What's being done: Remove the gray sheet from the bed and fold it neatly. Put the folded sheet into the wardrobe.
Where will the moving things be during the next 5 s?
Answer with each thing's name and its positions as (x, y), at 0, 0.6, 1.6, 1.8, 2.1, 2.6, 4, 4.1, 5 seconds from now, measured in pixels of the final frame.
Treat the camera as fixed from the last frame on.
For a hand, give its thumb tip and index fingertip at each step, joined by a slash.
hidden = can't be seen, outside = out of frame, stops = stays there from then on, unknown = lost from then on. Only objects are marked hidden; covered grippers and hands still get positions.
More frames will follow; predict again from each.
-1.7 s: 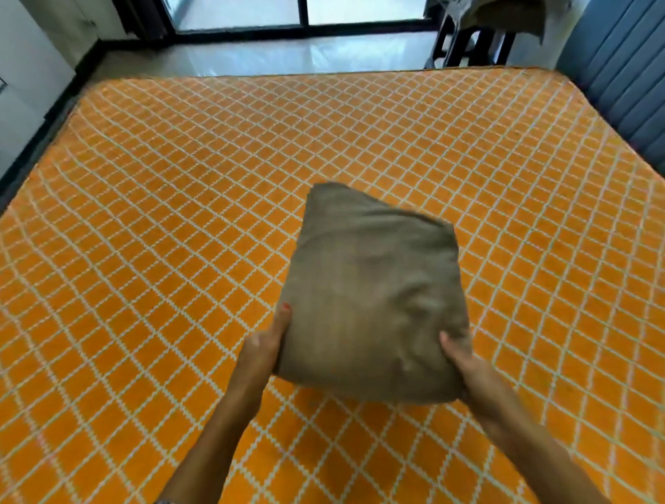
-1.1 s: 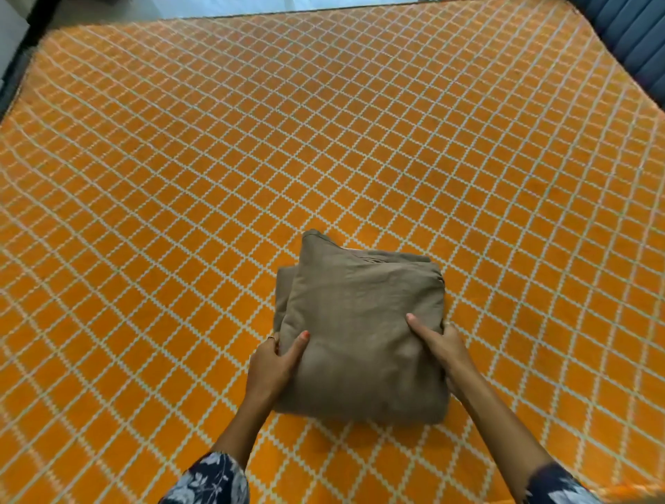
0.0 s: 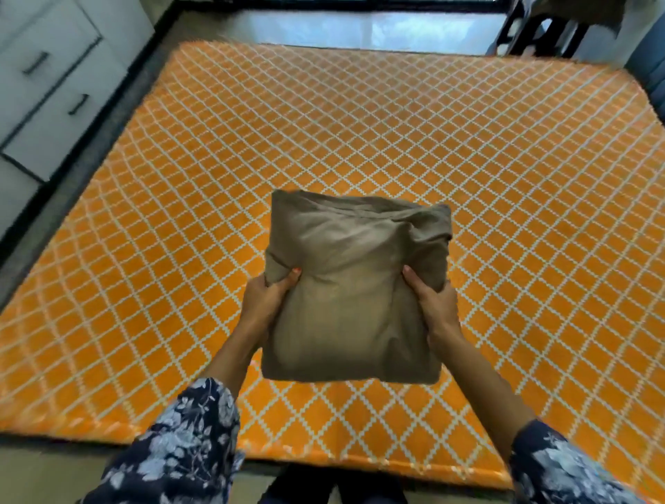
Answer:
folded gray-beige sheet: (355, 289) outside outside outside outside outside outside outside outside
left hand: (302, 269)/(297, 280) outside outside outside outside outside outside outside outside
right hand: (401, 266)/(410, 271) outside outside outside outside outside outside outside outside

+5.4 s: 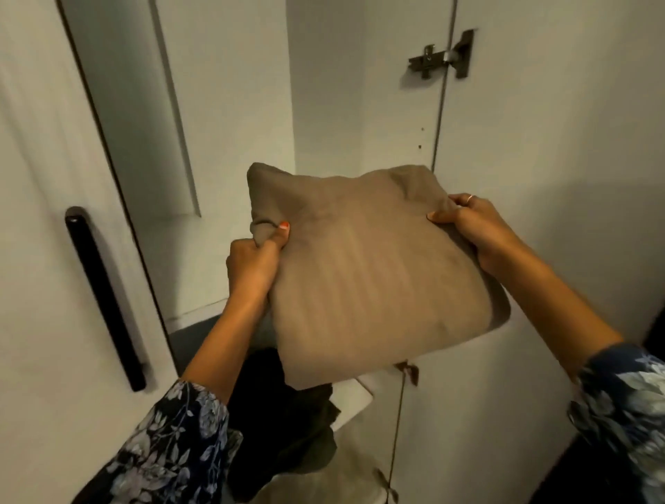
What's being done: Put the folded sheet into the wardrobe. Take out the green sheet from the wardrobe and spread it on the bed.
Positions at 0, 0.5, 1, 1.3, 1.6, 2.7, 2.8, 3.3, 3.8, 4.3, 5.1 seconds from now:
folded gray-beige sheet: (369, 268) (273, 204) (263, 230) (270, 217) (284, 226) (284, 226) (284, 226) (284, 226) (284, 226) hidden hidden
olive green sheet: (279, 426) (279, 426) (279, 426) (279, 426) (279, 426) (272, 415) (275, 414) (348, 436) outside hidden hidden
left hand: (284, 219)/(280, 245) (218, 166)/(204, 182) (260, 198)/(219, 210) (272, 204)/(257, 200) (346, 360)/(345, 349) (234, 425)/(213, 445) (233, 422)/(216, 436) (283, 450)/(274, 467) outside unknown
right hand: (429, 213)/(433, 198) (309, 156)/(309, 155) (284, 199)/(282, 199) (312, 198)/(309, 201) (351, 305)/(342, 309) (300, 381)/(308, 385) (301, 378)/(307, 382) (349, 372)/(355, 376) outside unknown

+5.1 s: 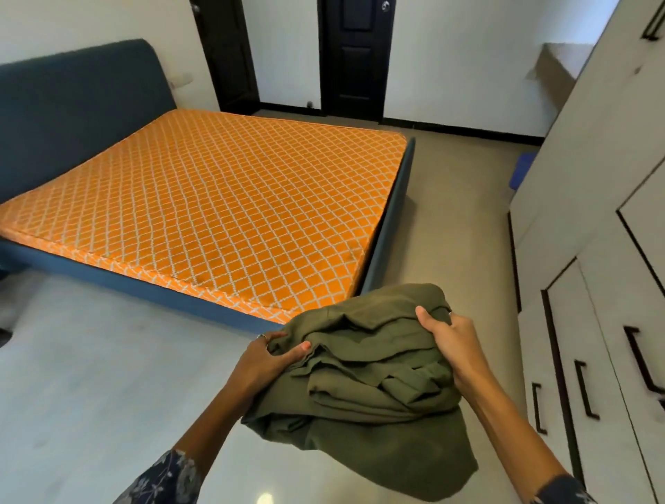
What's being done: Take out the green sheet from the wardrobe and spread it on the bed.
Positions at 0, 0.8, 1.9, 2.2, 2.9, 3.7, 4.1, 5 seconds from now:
olive green sheet: (369, 382) (386, 179) (394, 95) (386, 92) (369, 81) (362, 103) (354, 105) (317, 15)
left hand: (314, 343)/(292, 331) (332, 177)/(337, 177) (378, 84)/(373, 85) (371, 82)/(363, 85) (324, 52)/(325, 54) (323, 74)/(332, 74) (325, 95)/(315, 101) outside
right hand: (414, 305)/(418, 316) (402, 127)/(402, 139) (376, 68)/(373, 76) (364, 67)/(361, 76) (350, 81)/(339, 83) (361, 128)/(357, 131) (335, 72)/(335, 78) outside

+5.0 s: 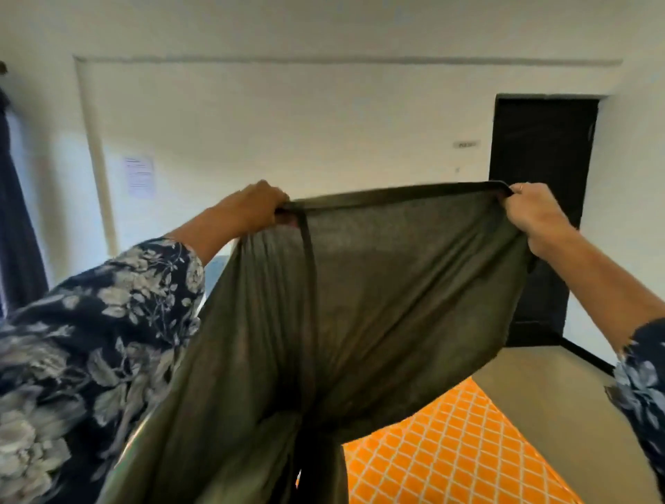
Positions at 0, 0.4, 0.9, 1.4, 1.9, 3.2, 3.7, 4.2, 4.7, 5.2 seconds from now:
olive green sheet: (338, 327) (353, 385) outside outside outside outside outside outside outside outside
left hand: (293, 218)/(282, 213) (325, 286)/(306, 275) (352, 412)/(339, 410) outside (337, 480)/(340, 476) outside outside outside outside outside
right hand: (504, 198)/(491, 204) (370, 259)/(378, 227) (379, 343)/(371, 340) (528, 459)/(515, 455) outside outside outside outside outside outside

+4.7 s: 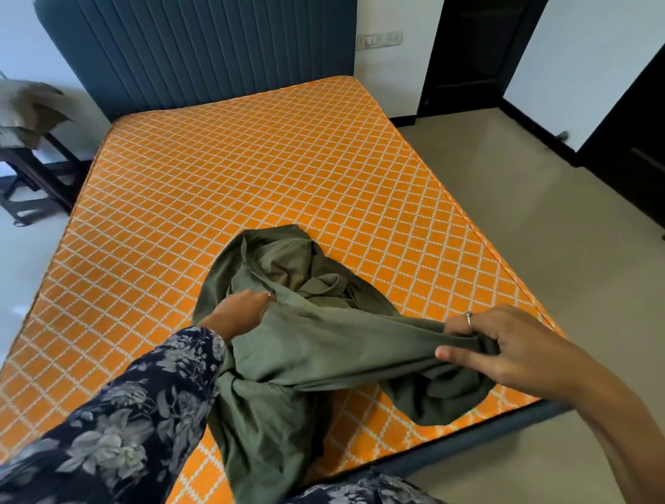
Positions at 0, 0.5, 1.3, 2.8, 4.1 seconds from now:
olive green sheet: (306, 343) (319, 343) (297, 341) (342, 367) (330, 347)
left hand: (262, 302)/(268, 298) (305, 320)/(326, 310) (296, 234)/(292, 230) (345, 225)/(356, 219) (251, 280)/(258, 278)
right hand: (441, 354)/(430, 354) (445, 367)/(446, 371) (402, 244)/(412, 238) (410, 296)/(405, 226) (397, 256)/(394, 251)

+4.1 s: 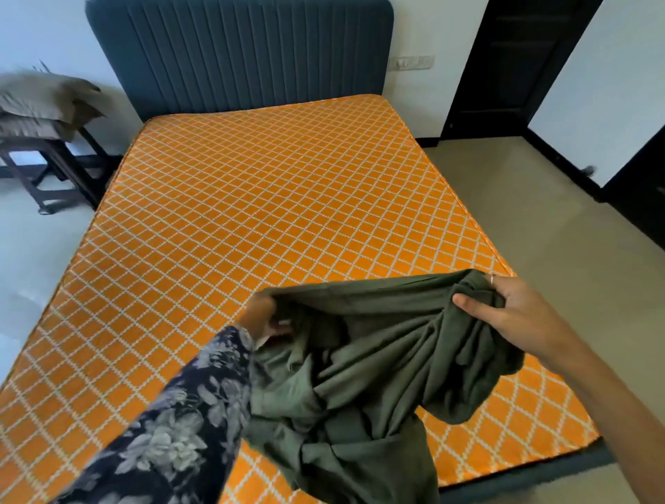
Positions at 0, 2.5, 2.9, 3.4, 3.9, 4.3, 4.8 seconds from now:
olive green sheet: (364, 379) (221, 370) (226, 376) (320, 370) (330, 457) (438, 490) (638, 449)
left hand: (279, 297)/(286, 295) outside (243, 473)/(250, 467) outside outside outside outside
right hand: (451, 296)/(450, 290) (288, 483)/(264, 480) (322, 491)/(285, 471) unknown

